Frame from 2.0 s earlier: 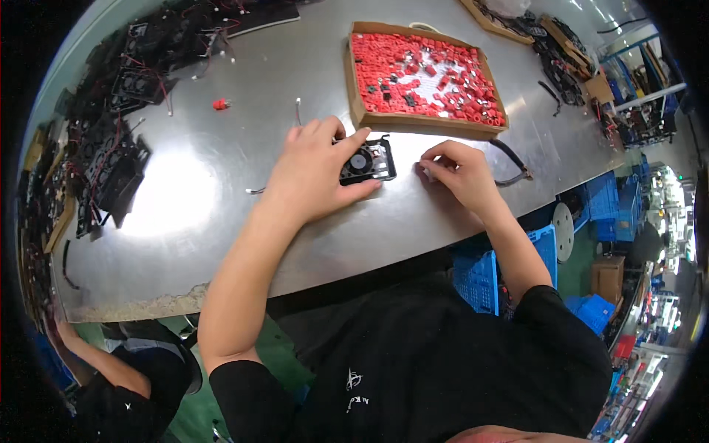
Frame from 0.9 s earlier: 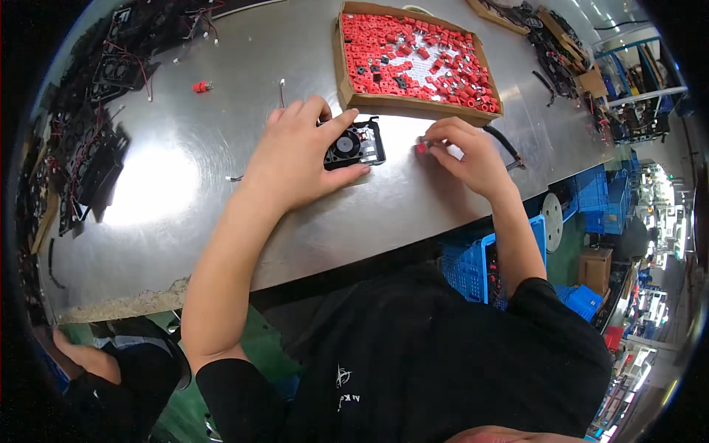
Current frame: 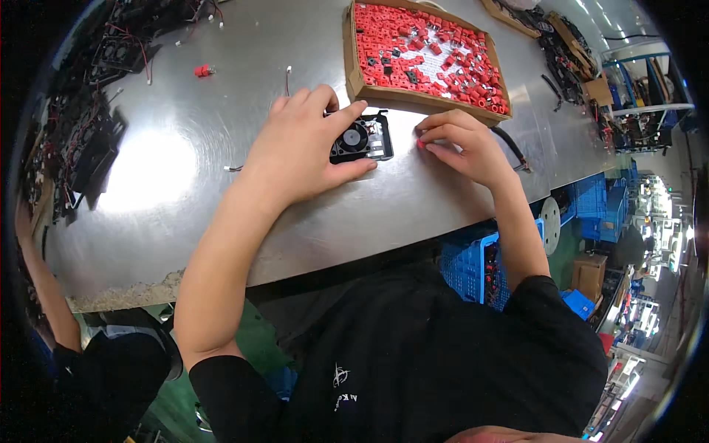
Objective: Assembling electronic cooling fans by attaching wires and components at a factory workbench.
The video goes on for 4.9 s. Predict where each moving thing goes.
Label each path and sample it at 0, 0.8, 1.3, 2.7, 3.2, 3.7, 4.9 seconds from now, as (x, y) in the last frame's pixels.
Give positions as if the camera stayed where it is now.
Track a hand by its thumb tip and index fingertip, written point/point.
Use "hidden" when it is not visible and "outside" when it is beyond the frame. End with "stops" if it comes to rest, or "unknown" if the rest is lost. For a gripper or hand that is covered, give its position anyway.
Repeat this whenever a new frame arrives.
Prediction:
small red terminal block: (421, 144) (373, 126) (370, 124) (369, 126) (370, 127) stops
right hand: (431, 144)/(431, 135) (386, 136)/(380, 124) (384, 136)/(380, 125) (386, 134)/(380, 124) (388, 135)/(379, 126) (386, 136)/(381, 127) (379, 124)/(399, 147)

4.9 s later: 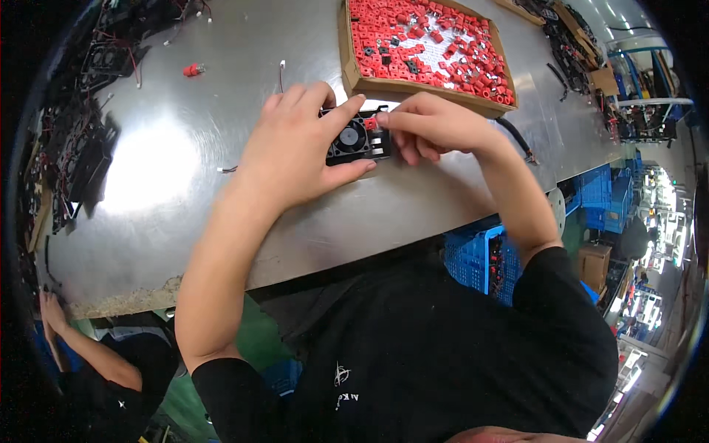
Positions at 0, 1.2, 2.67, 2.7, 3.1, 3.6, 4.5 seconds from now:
black-handled pliers: (522, 142) hidden (514, 141) (510, 141) (445, 165) (430, 231) (438, 105)
right hand: (375, 117)/(398, 141) (371, 127)/(403, 156) (500, 172)/(516, 130) (500, 163)/(514, 125) (450, 142)/(439, 118) (411, 257)/(415, 196) (491, 68)/(417, 91)

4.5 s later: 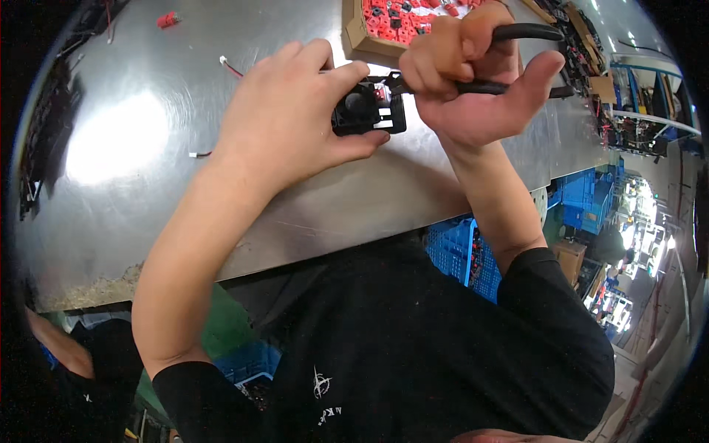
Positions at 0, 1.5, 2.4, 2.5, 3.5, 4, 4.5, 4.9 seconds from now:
black cooling fan assembly with wires: (361, 106) (357, 110) (359, 118) (376, 118) (358, 108) (354, 107) (368, 123) (368, 122)
small red terminal block: (381, 93) (379, 97) (381, 105) (381, 105) (385, 113) (388, 113) (390, 112) (388, 104)
black-handled pliers: (482, 75) (439, 59) (416, 75) (458, 86) (468, 67) (428, 55) (499, 68) (456, 66)
left hand: (367, 134)/(363, 76) (365, 134)/(356, 75) (364, 144)/(359, 84) (369, 148)/(366, 81) (330, 132)/(363, 60) (342, 131)/(390, 73) (368, 156)/(337, 94) (370, 152)/(336, 97)
right hand: (541, 50)/(446, 57) (587, 70)/outside (557, 97)/(386, 28) (558, 134)/(452, 79) (561, 52)/(437, 64) (524, 17)/(415, 57) (594, 104)/(467, 27) (583, 102)/(413, 22)

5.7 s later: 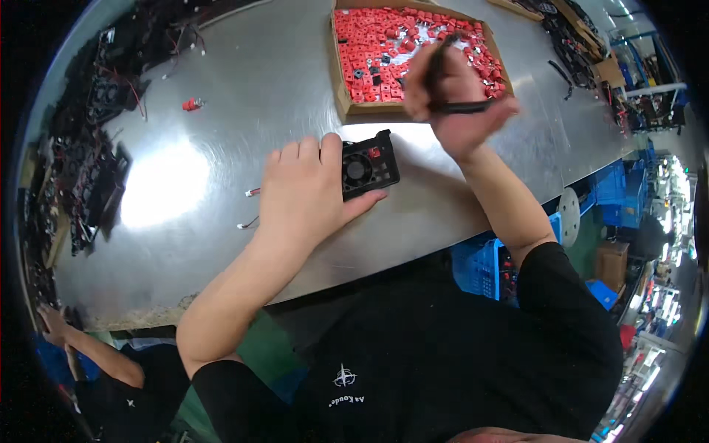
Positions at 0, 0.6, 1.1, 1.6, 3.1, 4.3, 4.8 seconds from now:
black cooling fan assembly with wires: (361, 167) (314, 175) (343, 199) (376, 172) (385, 162) (423, 200) (393, 163)
black-handled pliers: (443, 100) (419, 88) (427, 90) (428, 133) (410, 156) (366, 167) (429, 157)
left hand: (369, 196)/(330, 154) (272, 178)/(291, 135) (334, 241)/(317, 173) (383, 192)/(362, 142) (386, 184)/(351, 157) (379, 205)/(371, 161) (393, 191)/(355, 159)
right hand: (534, 115)/(406, 67) (467, 47)/(389, 65) (496, 59)/(386, 35) (527, 116)/(403, 84) (532, 162)/(399, 139) (402, 146)/(376, 192) (572, 189)/(416, 107)

